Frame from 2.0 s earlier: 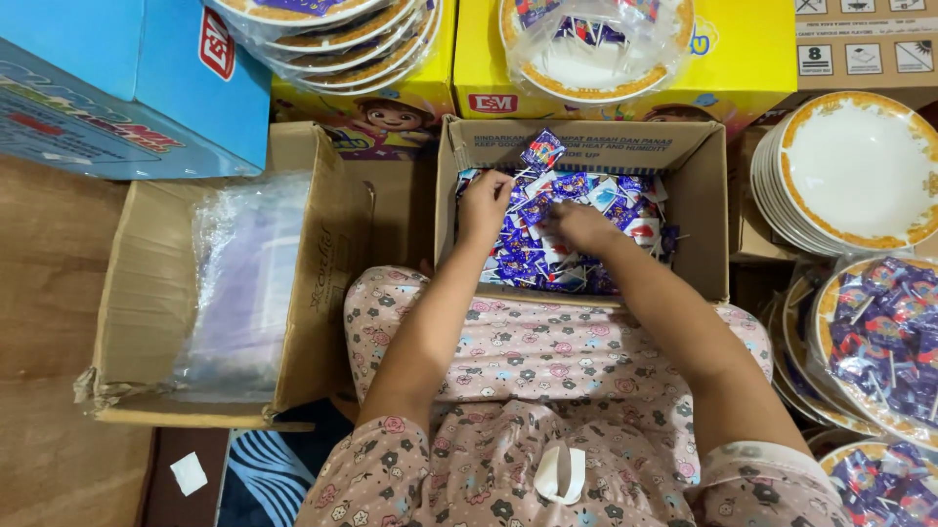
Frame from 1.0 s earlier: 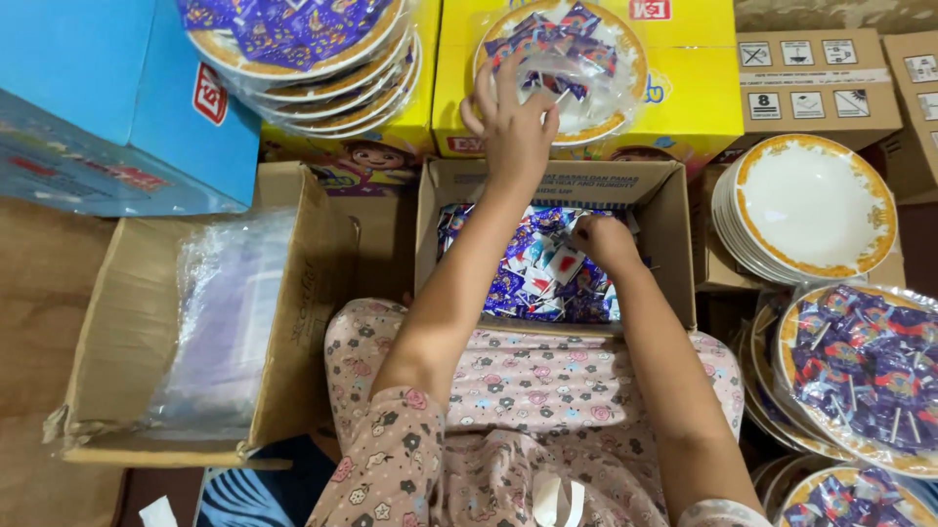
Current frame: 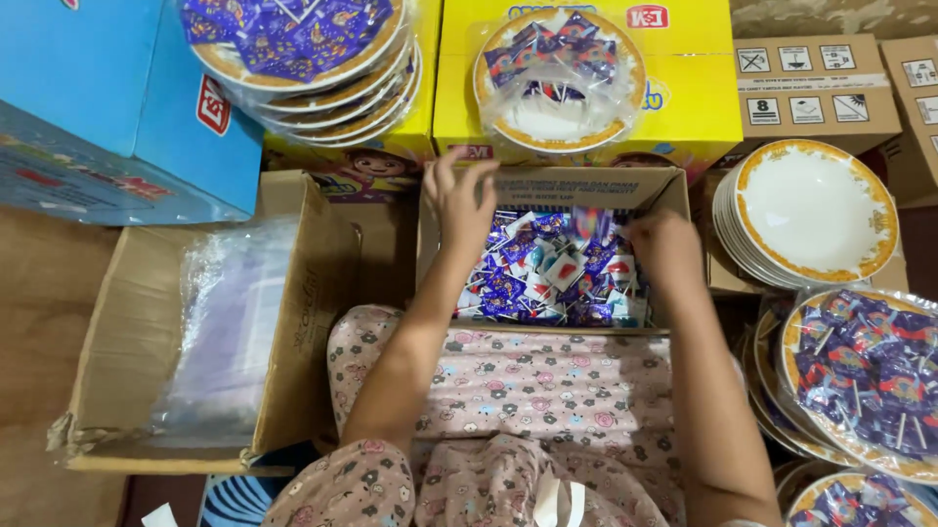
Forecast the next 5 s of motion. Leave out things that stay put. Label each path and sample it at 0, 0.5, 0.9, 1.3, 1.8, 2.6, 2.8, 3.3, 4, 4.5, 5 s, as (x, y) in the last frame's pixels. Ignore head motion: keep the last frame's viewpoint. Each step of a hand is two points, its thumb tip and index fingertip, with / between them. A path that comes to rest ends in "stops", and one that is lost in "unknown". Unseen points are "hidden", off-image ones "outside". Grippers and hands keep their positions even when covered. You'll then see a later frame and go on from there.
purple wrapped lollipop: (591, 224) (565, 88) (564, 95) (564, 95) (564, 95) (564, 95) (564, 95) (564, 95) hidden hidden hidden
purple wrapped lollipop: hidden hidden hidden hidden hidden hidden hidden hidden (574, 111) (550, 90) (549, 90)
left hand: (492, 182)/(496, 169) (484, 227)/(490, 219) (489, 233)/(496, 226) (514, 265)/(511, 267) (531, 252)/(530, 260) (543, 284)/(537, 282) (564, 283)/(550, 268) (543, 283)/(536, 283) (507, 240)/(508, 240) (505, 237)/(506, 237) (505, 229)/(515, 231)
right hand: (637, 228)/(639, 228) (565, 109)/(563, 115) (555, 135)/(547, 132) (541, 264)/(536, 268) (570, 241)/(567, 239) (606, 259)/(607, 253) (617, 256)/(617, 254) (592, 247)/(595, 246) (596, 150)/(596, 152) (574, 96)/(563, 102) (553, 210)/(541, 205)

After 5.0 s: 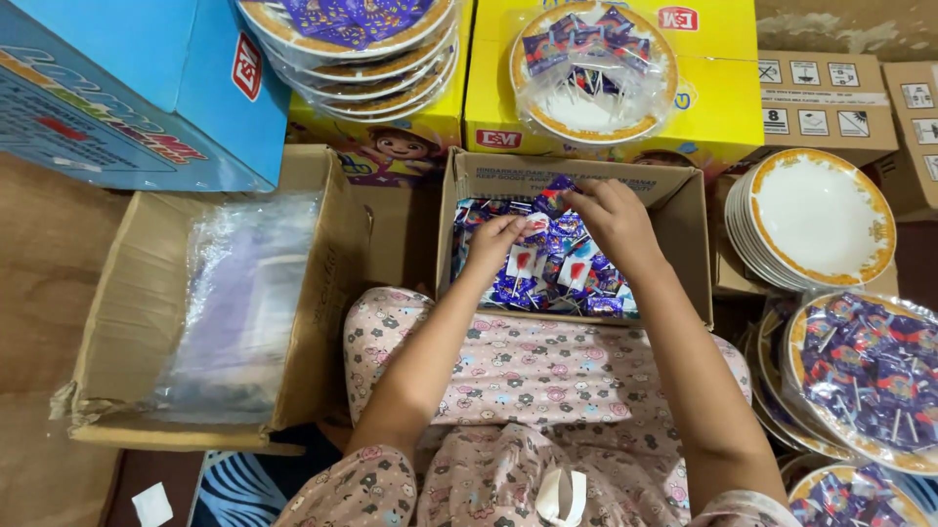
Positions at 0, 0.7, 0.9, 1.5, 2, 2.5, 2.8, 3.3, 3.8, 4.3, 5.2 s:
purple wrapped lollipop: (555, 195) (585, 124) (570, 111) (579, 101) stops
purple wrapped lollipop: hidden hidden hidden hidden hidden hidden hidden (613, 211) (645, 133) (591, 117) (581, 111)
purple wrapped lollipop: hidden hidden hidden hidden hidden hidden hidden hidden (529, 139) (559, 122) (547, 109)
left hand: (522, 219)/(530, 221) (499, 209)/(516, 212) (504, 213)/(519, 217) (554, 253)/(561, 254) (605, 229)/(607, 225) (591, 228)/(597, 222) (569, 239)/(573, 200) (524, 233)/(532, 222) (536, 143)/(531, 133) (536, 133)/(550, 126) (540, 133)/(543, 108)
right hand: (578, 200)/(568, 194) (601, 130)/(601, 131) (579, 123)/(580, 122) (604, 243)/(600, 243) (589, 266)/(589, 265) (607, 260)/(603, 258) (618, 227)/(618, 219) (615, 227)/(616, 215) (655, 138)/(653, 129) (581, 112)/(581, 117) (544, 134)/(559, 119)

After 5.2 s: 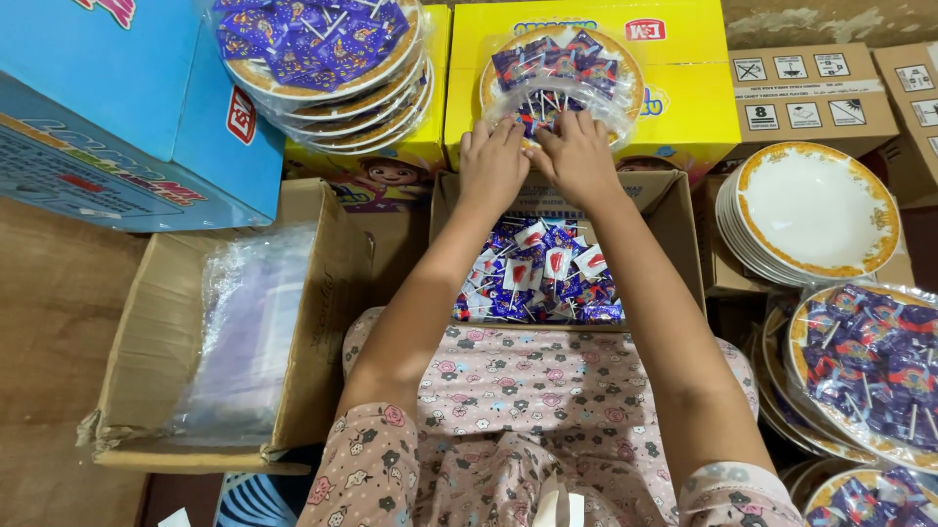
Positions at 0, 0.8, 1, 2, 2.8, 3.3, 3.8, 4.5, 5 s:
purple wrapped lollipop: hidden hidden hidden (609, 184) (581, 127) stops
purple wrapped lollipop: hidden hidden hidden hidden hidden (519, 214) (522, 131) (568, 131) (567, 126)
left hand: (524, 150)/(523, 126) (494, 246)/(493, 242) (479, 237)/(483, 235) (482, 265)/(478, 257) (483, 281)/(481, 275) (530, 220)/(530, 206) (530, 145)/(527, 112) (568, 140)/(582, 123) (581, 131)/(613, 110)
right hand: (526, 151)/(541, 135) (589, 244)/(583, 235) (575, 262)/(568, 236) (615, 180)/(608, 174) (573, 145)/(580, 124) (592, 226)/(592, 224) (595, 233)/(592, 233) (591, 235)/(591, 239) (602, 234)/(600, 238)

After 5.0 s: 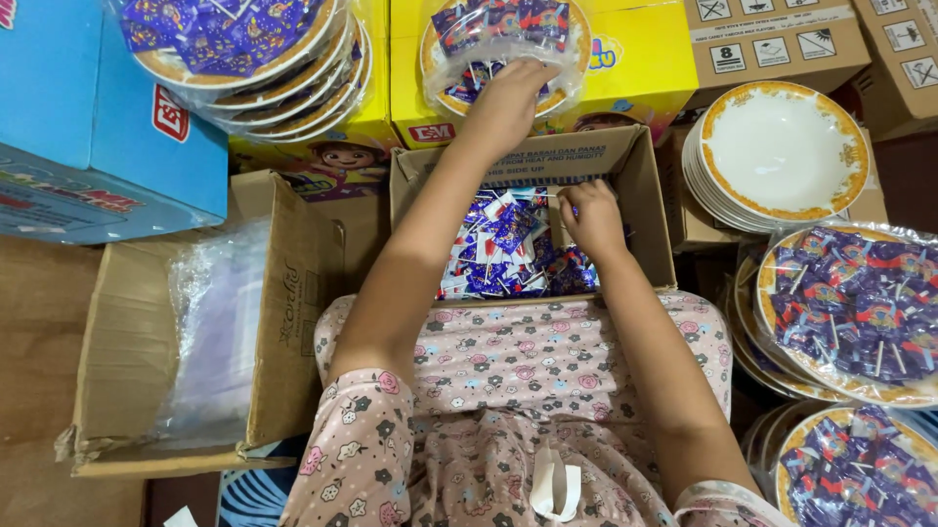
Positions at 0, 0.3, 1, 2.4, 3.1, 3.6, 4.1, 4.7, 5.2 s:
purple wrapped lollipop: hidden hidden hidden hidden (473, 65) (461, 88) stops
purple wrapped lollipop: hidden hidden hidden hidden (571, 178) (546, 165) (501, 77) (497, 88) (497, 88)
left hand: (528, 93)/(560, 66) (498, 160)/(505, 155) (477, 215)/(484, 215) (482, 208)/(485, 203) (483, 88)/(479, 104) (457, 179)/(465, 164) (470, 210)/(477, 200) (448, 223)/(452, 222) (455, 255)/(457, 248)
right hand: (565, 199)/(564, 203) (560, 205)/(558, 202) (528, 198)/(531, 199) (583, 184)/(589, 192) (568, 178)/(580, 190) (562, 166)/(566, 158) (518, 74)/(519, 73) (500, 187)/(501, 182) (529, 239)/(519, 225)

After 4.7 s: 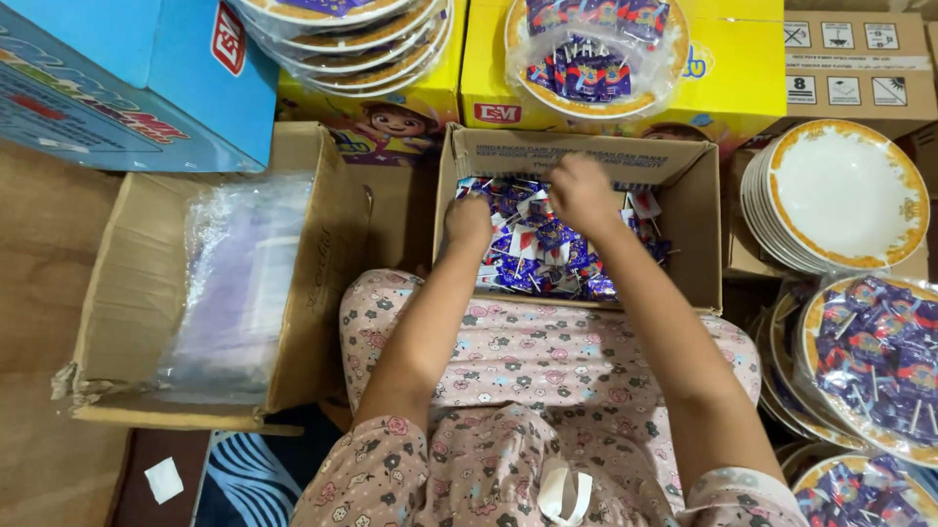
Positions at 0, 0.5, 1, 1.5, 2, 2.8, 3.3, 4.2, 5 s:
purple wrapped lollipop: hidden hidden (571, 186) (642, 105) (636, 96) (630, 82) stops
purple wrapped lollipop: hidden hidden hidden (532, 174) (541, 137) (602, 80) (606, 79) (591, 82) (591, 82)
left hand: (481, 211)/(485, 210) (483, 245)/(484, 237) (486, 240)/(488, 238) (526, 176)/(530, 166) (520, 139)/(542, 125) (615, 98)/(621, 100) (635, 117)/(643, 101) (489, 251)/(481, 222) (508, 203)/(503, 193)
right hand: (550, 184)/(552, 179) (561, 241)/(552, 225) (577, 189)/(574, 177) (657, 102)/(654, 112) (650, 92)/(652, 113) (656, 189)/(651, 179) (641, 211)/(633, 208) (627, 224)/(623, 223) (667, 213)/(668, 204)

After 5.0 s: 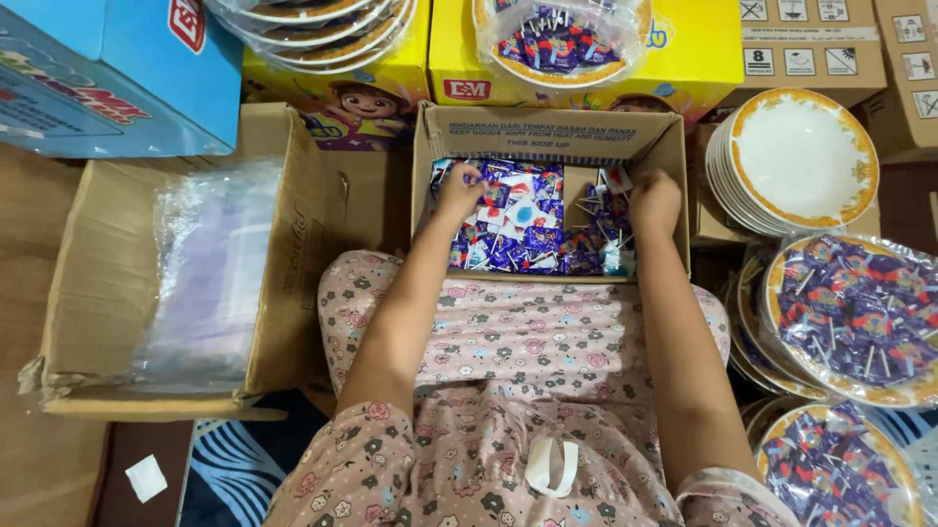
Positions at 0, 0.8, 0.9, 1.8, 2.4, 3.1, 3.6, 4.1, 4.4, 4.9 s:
purple wrapped lollipop: (475, 179) (481, 179) (485, 180) (547, 25) (536, 40) (536, 40) (536, 40) hidden hidden hidden
purple wrapped lollipop: hidden hidden hidden (591, 234) (632, 122) (567, 44) stops
purple wrapped lollipop: hidden hidden hidden hidden hidden hidden hidden hidden (585, 208) (526, 91)
purple wrapped lollipop: hidden hidden hidden hidden hidden hidden hidden hidden (625, 172) (642, 161)
left hand: (485, 185)/(480, 174) (487, 181)/(483, 175) (494, 183)/(489, 174) (545, 53)/(548, 40) (473, 140)/(485, 128) (477, 172)/(490, 158) (497, 187)/(506, 182) (578, 208)/(578, 213) (581, 220)/(578, 214) (507, 94)/(515, 87)
right hand: (641, 188)/(642, 180) (601, 218)/(598, 212) (605, 218)/(600, 203) (592, 228)/(603, 233) (647, 133)/(658, 119) (593, 51)/(571, 34) (606, 206)/(605, 188) (607, 205)/(602, 179) (632, 175)/(631, 163) (642, 166)/(645, 154)

